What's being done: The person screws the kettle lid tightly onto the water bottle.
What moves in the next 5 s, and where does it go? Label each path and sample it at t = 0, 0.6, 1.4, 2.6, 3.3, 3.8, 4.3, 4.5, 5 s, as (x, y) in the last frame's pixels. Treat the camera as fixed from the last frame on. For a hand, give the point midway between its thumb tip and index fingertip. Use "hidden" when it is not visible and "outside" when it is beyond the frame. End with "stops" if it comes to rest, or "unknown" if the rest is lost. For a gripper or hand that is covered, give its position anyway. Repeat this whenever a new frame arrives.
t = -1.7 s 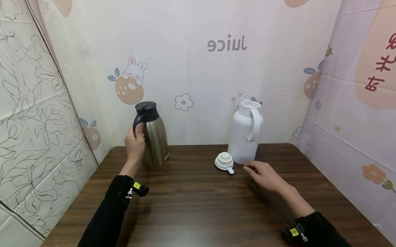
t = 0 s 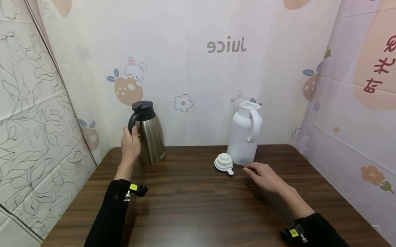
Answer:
white kettle lid: (223, 163) (223, 163) (223, 163) (223, 165) (229, 176) stops
left hand: (140, 130) (149, 156) (186, 153) unknown
right hand: (250, 170) (250, 170) (241, 166) (227, 164) (232, 174) (232, 170) (239, 172) (240, 173) (237, 176)

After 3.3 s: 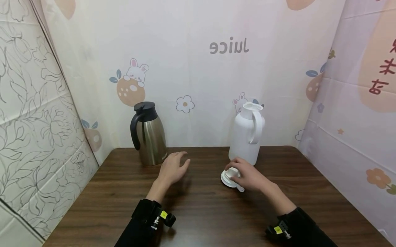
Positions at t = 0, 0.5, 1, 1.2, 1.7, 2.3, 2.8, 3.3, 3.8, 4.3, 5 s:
white kettle lid: (231, 178) (231, 178) (231, 178) (231, 178) (231, 178) (230, 176) (231, 173) (226, 171) (226, 167) (231, 166) (240, 168)
right hand: (234, 175) (234, 172) (242, 174) (242, 175) (240, 177) (234, 174) (234, 171) (231, 166) (237, 157) (238, 156) (244, 158)

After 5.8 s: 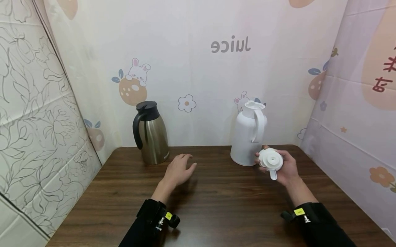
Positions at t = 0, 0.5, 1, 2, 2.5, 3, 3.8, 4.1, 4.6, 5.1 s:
white kettle lid: (271, 160) (282, 160) (284, 159) stops
white thermos kettle: (249, 134) (249, 134) (249, 134) (249, 134) (250, 135) (247, 138) (245, 139) (245, 140) (244, 140) (238, 145)
left hand: (200, 161) (204, 160) (223, 148) (261, 128) (265, 130) (251, 132) (249, 125) (248, 125) (246, 127) (236, 130)
right hand: (276, 150) (290, 148) (293, 149) stops

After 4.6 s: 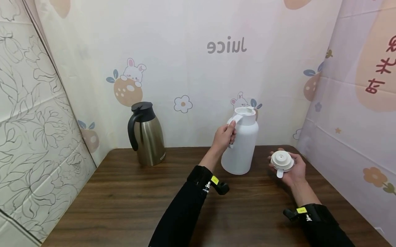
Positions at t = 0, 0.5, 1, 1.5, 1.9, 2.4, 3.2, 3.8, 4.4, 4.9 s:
white kettle lid: (282, 161) (281, 161) (280, 161) (280, 161) (279, 161) (280, 161) (279, 161) (274, 156) (274, 146) (272, 135)
white thermos kettle: (240, 141) (235, 145) (226, 150) (220, 155) (216, 159) (214, 162) (211, 166) stops
left hand: (242, 128) (232, 131) (220, 136) (211, 142) (206, 145) (200, 149) (193, 151) (191, 150) stops
right hand: (291, 151) (291, 150) (289, 151) (289, 151) (288, 151) (288, 151) (288, 150) (284, 145) (283, 135) (280, 123)

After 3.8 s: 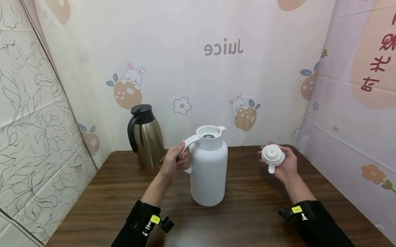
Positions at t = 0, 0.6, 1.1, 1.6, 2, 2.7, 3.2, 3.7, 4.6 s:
white kettle lid: (272, 155) (271, 145) (268, 135) (251, 124) (239, 122) (222, 120) (215, 121) (209, 125) (206, 129)
right hand: (281, 144) (279, 135) (276, 122) (256, 115) (240, 114) (220, 115) (210, 119) (205, 123) (201, 130)

